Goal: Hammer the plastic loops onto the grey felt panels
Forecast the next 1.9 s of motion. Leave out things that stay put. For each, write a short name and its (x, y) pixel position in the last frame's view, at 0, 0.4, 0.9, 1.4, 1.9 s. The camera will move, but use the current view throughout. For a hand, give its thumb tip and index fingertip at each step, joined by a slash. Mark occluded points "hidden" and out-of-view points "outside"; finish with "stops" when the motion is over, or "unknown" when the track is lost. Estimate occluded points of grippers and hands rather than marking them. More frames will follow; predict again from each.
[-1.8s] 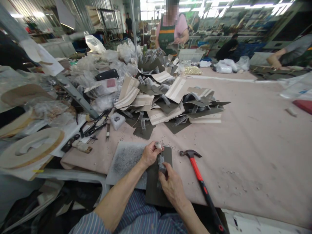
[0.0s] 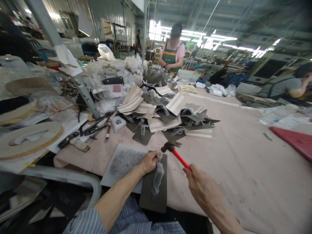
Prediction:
grey felt panel with plastic-wrapped loop: (155, 183) (155, 183) (155, 183) (161, 165) (157, 180)
red and black claw hammer: (188, 169) (183, 173) (190, 178) stops
small metal punch tool: (159, 156) (160, 155) (159, 154) (147, 135) (158, 150)
left hand: (159, 157)/(162, 156) (159, 158)/(163, 156) (160, 157)/(162, 155) (154, 141)/(151, 136) (162, 152)/(161, 150)
right hand: (187, 165)/(191, 173) (180, 170)/(183, 178) (173, 174)/(170, 163) (169, 165)/(168, 161) (163, 173)/(166, 165)

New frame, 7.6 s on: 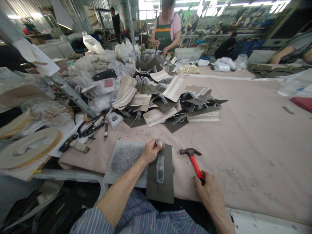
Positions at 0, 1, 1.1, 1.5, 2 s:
red and black claw hammer: (200, 177) (251, 127) (257, 142) (191, 170) (194, 177)
small metal punch tool: (159, 144) (162, 146) (162, 147) (162, 148) (153, 138)
left hand: (163, 146)/(162, 144) (163, 150)/(165, 149) (163, 150)/(165, 149) (162, 151)/(165, 150) (159, 141)/(156, 140)
right hand: (197, 175)/(202, 172) (223, 142)/(214, 148) (218, 150)/(206, 153) (189, 170)/(190, 176) (162, 174)/(156, 171)

